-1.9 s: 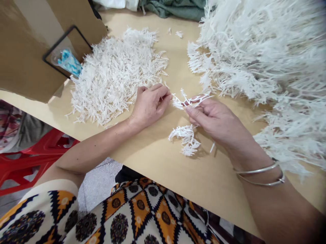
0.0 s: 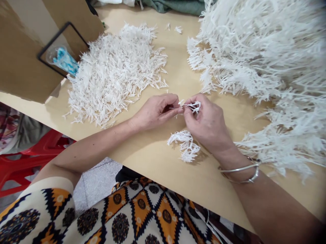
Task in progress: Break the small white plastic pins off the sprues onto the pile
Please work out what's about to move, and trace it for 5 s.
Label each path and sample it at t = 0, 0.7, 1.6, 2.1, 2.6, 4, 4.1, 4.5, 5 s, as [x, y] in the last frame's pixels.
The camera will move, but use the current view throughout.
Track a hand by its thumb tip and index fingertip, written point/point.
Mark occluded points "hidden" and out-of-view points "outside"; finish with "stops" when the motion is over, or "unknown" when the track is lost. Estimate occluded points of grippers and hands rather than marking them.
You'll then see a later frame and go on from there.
white plastic sprue with pins: [187, 129] [203, 115] [194, 122] [190, 125] [211, 115] [189, 101] [190, 103] [185, 105] [185, 104]
left hand: [190, 111]/[173, 113] [170, 82]/[165, 76] [192, 111]/[181, 112] [191, 110]/[176, 118] [177, 88]/[164, 102] [182, 94]/[183, 90] [182, 96]/[185, 92] [178, 97]/[187, 89] [186, 100]/[180, 100]
right hand: [181, 108]/[185, 108] [202, 92]/[210, 94] [189, 100]/[191, 96] [185, 102]/[183, 101] [213, 86]/[222, 86] [205, 100]/[236, 55] [200, 101]/[202, 77] [187, 103]/[192, 100] [187, 103]/[192, 100]

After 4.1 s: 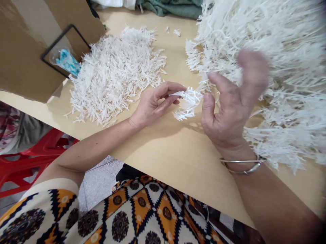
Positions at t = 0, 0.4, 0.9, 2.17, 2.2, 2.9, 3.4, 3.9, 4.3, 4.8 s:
white plastic sprue with pins: [188, 102] [184, 104] [184, 103] [191, 104] [190, 104] [187, 105] [191, 109] [198, 104] [195, 106] [190, 106]
left hand: [181, 95]/[184, 91] [177, 96]/[186, 88] [184, 99]/[180, 99] [171, 90]/[163, 75] [174, 93]/[167, 78] [181, 99]/[174, 102] [186, 113]/[182, 114] [184, 104]/[182, 103] [177, 94]/[177, 92] [184, 110]/[186, 102]
right hand: [198, 100]/[200, 77] [186, 102]/[191, 99] [186, 102]/[190, 99] [189, 98]/[197, 95] [188, 99]/[196, 96] [187, 97]/[196, 100] [186, 99]/[196, 98] [196, 94]/[209, 92] [191, 95]/[201, 95] [190, 99]/[198, 96]

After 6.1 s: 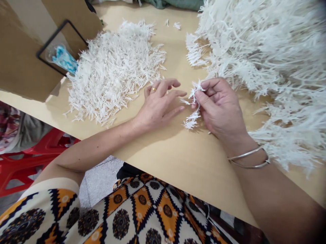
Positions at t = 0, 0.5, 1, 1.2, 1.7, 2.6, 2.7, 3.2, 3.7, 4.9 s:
white plastic sprue with pins: [194, 103] [193, 102] [202, 104] [197, 107] [194, 109] [188, 105] [188, 105] [197, 102] [193, 101] [187, 103]
left hand: [185, 107]/[183, 97] [191, 120]/[181, 122] [160, 89]/[162, 81] [178, 103]/[181, 101] [179, 102]/[187, 91] [180, 98]/[177, 93] [180, 97]/[176, 97] [187, 107]/[178, 110] [173, 88]/[168, 72] [183, 103]/[174, 110]
right hand: [193, 92]/[201, 89] [193, 91]/[198, 91] [197, 92]/[201, 86] [192, 95]/[201, 90] [187, 100]/[194, 93] [180, 105]/[188, 98] [181, 105]/[187, 98] [193, 93]/[201, 97] [187, 98]/[197, 93] [188, 100]/[189, 103]

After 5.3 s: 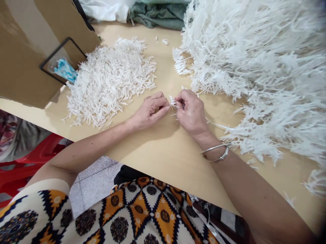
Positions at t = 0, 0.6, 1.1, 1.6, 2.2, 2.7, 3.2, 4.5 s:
white plastic sprue with pins: [174, 104] [181, 101] [176, 105] [188, 100] [178, 109] [176, 108] hidden [177, 105]
left hand: [171, 107]/[164, 113] [168, 97]/[170, 98] [173, 104]/[164, 117] [168, 99]/[159, 111] [176, 107]/[173, 100] [173, 104]/[165, 107] [181, 120]/[172, 121] [173, 105]/[167, 110]
right hand: [179, 104]/[178, 104] [186, 101]/[183, 103] [178, 103]/[177, 105] [188, 95]/[190, 95] [174, 102]/[178, 101] [175, 103]/[179, 101] unknown

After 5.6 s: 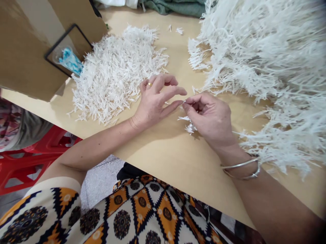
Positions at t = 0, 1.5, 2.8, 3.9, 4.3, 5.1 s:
white plastic sprue with pins: [190, 121] hidden [187, 125] [212, 113] stops
left hand: [185, 102]/[180, 95] [177, 108]/[182, 106] [170, 86]/[170, 86] [216, 103]/[203, 108] [219, 108]/[202, 107] [211, 111]/[200, 111]

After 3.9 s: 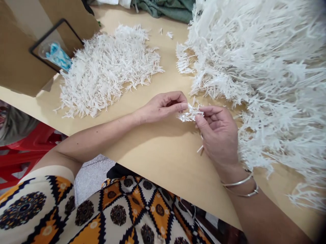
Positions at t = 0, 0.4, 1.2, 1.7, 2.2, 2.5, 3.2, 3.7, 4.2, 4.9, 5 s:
white plastic sprue with pins: [192, 115] [191, 115] [194, 115] [193, 116] [191, 117] [186, 119] [195, 115] [183, 128] [196, 113] [200, 112] [200, 112]
left hand: [193, 107]/[185, 111] [195, 111]/[183, 110] [191, 113]/[183, 114] [166, 88]/[167, 83] [186, 108]/[179, 110] [154, 79]/[156, 75] [190, 114]/[185, 115] [176, 77]/[171, 90] [184, 89]/[181, 81] [194, 111]/[195, 108] [196, 113]/[201, 100]
right hand: [194, 117]/[200, 111] [194, 117]/[200, 113] [198, 117]/[204, 113] [199, 118]/[204, 112] [195, 120]/[198, 115] [192, 122]/[196, 117] [197, 116]/[205, 112] [186, 130]/[188, 130] [199, 116]/[206, 110] [200, 114]/[210, 115] [200, 114]/[210, 115]

